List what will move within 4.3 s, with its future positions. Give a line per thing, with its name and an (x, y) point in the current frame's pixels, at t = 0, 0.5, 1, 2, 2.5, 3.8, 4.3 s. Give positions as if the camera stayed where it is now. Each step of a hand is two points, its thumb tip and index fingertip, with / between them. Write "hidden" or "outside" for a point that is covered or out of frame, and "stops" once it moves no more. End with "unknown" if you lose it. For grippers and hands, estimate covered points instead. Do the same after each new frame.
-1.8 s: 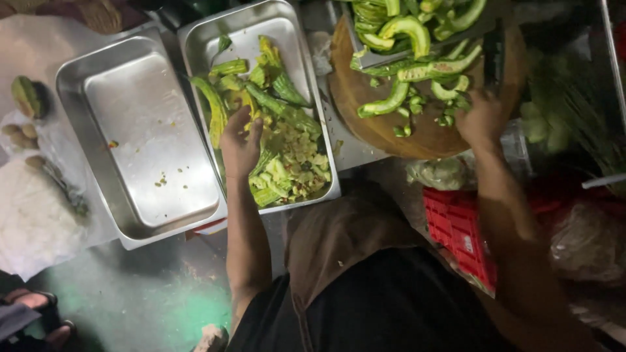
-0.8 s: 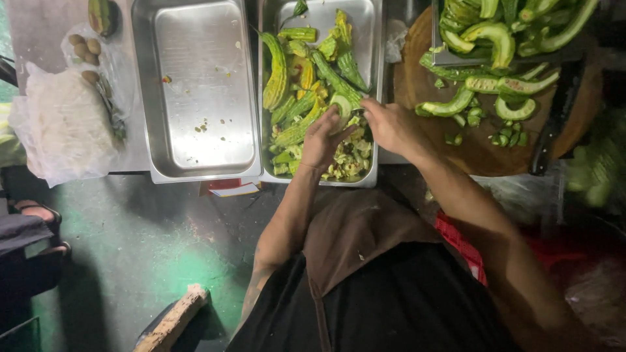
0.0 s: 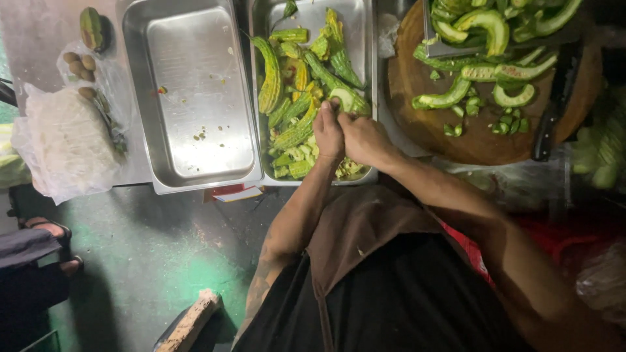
metal spoon: hidden hidden (342, 118) (361, 97) (363, 93) (339, 108) hidden
short curved bitter melon half: (342, 98) (335, 101) (339, 110) (338, 105) (339, 104) (339, 125) hidden
left hand: (325, 104)/(338, 100) (312, 102)/(331, 101) (330, 102)/(341, 115) (326, 114)/(322, 102) (335, 116)/(326, 95) (317, 111)/(334, 96) (323, 104)/(342, 97)
right hand: (350, 137)/(344, 124) (351, 129)/(338, 119) (339, 129)/(337, 109) (336, 110)/(345, 99) (348, 97)/(351, 96) (350, 114)/(348, 112) (350, 117)/(344, 113)

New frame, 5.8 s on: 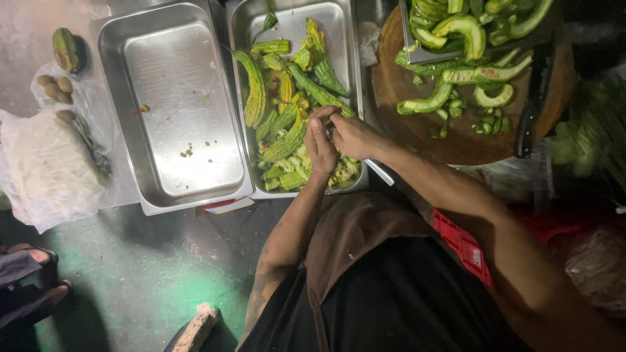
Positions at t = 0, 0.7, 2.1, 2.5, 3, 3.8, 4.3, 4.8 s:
metal spoon: (375, 169) (330, 131) (336, 139) (344, 158) (353, 159) (432, 164) (510, 158) (513, 157)
short curved bitter melon half: hidden (330, 119) (333, 124) (324, 123) (334, 115) (392, 83) (422, 67) (413, 85)
left hand: (311, 120)/(332, 106) (296, 112)/(324, 104) (300, 116)/(323, 109) (300, 113)/(314, 109) (320, 109)/(324, 105) (397, 89)/(391, 76) (436, 73)/(423, 62) (431, 85)/(426, 71)
right hand: (334, 135)/(331, 129) (332, 154)/(324, 144) (340, 161)/(329, 148) (343, 166)/(338, 147) (350, 173)/(346, 158) (420, 167)/(422, 164) (501, 156)/(500, 158) (507, 155)/(506, 153)

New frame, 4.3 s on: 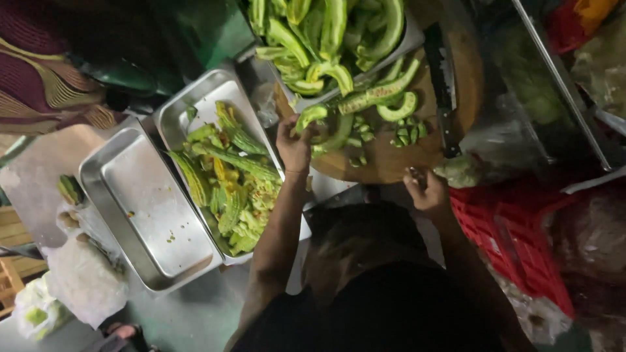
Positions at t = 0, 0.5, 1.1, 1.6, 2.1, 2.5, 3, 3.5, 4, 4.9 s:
metal spoon: (417, 176) (414, 176) (411, 185) (409, 187) (290, 210) (241, 187) (288, 218) (289, 226) (290, 234) hidden
short curved bitter melon half: (311, 115) (313, 131) (313, 137) stops
long bitter melon half: (387, 92) (387, 92) (391, 83) (379, 113) (275, 189) (220, 199) (228, 191) (240, 193) (231, 201) (237, 193)
left hand: (312, 125)/(297, 120) (316, 133)/(305, 125) (378, 104)/(381, 84) (361, 132)/(361, 117) (264, 204)/(250, 181) (222, 212)/(217, 194) (216, 205)/(223, 193) (222, 208)/(230, 199) (220, 215)/(224, 201) (234, 202)/(243, 192)
right hand: (405, 177)/(409, 177) (406, 177)/(408, 174) (403, 188)/(406, 183) (391, 184)/(392, 174) (263, 177)/(272, 192) (240, 194)/(241, 186) (249, 210)/(251, 203) (251, 225)/(243, 215) (246, 221)/(253, 214) (253, 236)/(247, 224)

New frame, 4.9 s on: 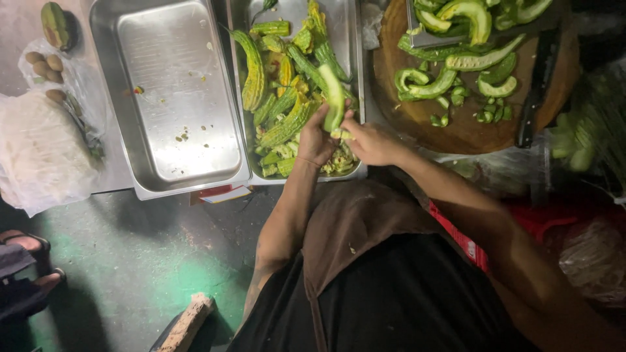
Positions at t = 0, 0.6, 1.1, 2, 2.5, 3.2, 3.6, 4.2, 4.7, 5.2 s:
metal spoon: hidden hidden (360, 98) (348, 118) (339, 112) (342, 108) (343, 106) (345, 118) (352, 127) (349, 102)
long bitter melon half: (334, 98) (317, 90) (335, 105) (314, 113) (313, 103) (322, 94) (328, 94) (325, 93) (339, 98) (339, 91)
left hand: (328, 105)/(338, 100) (315, 107)/(314, 100) (329, 119)/(328, 109) (295, 100)/(315, 100) (298, 84)/(317, 94) (306, 76)/(342, 89) (313, 68)/(342, 82) (307, 74)/(336, 70) (331, 101)/(331, 79) (336, 125)/(331, 81)
right hand: (346, 147)/(341, 133) (343, 128)/(340, 122) (341, 108)/(344, 107) (343, 123)/(342, 119) (344, 120)/(341, 117) (344, 140)/(328, 126) (350, 117)/(344, 107) (335, 127)/(340, 120) (336, 122)/(338, 124) (352, 106)/(351, 106)

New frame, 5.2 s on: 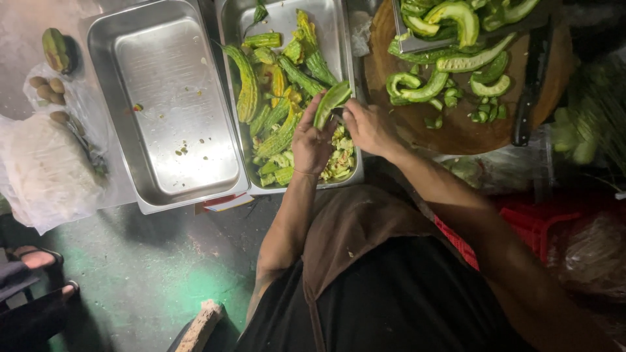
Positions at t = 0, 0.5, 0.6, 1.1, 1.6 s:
long bitter melon half: (330, 103) (333, 102) (334, 101) (338, 96) (342, 97)
left hand: (328, 136)/(321, 94) (337, 135)/(331, 93) (338, 134)/(332, 92) (337, 129)/(330, 87) (340, 127)/(335, 90)

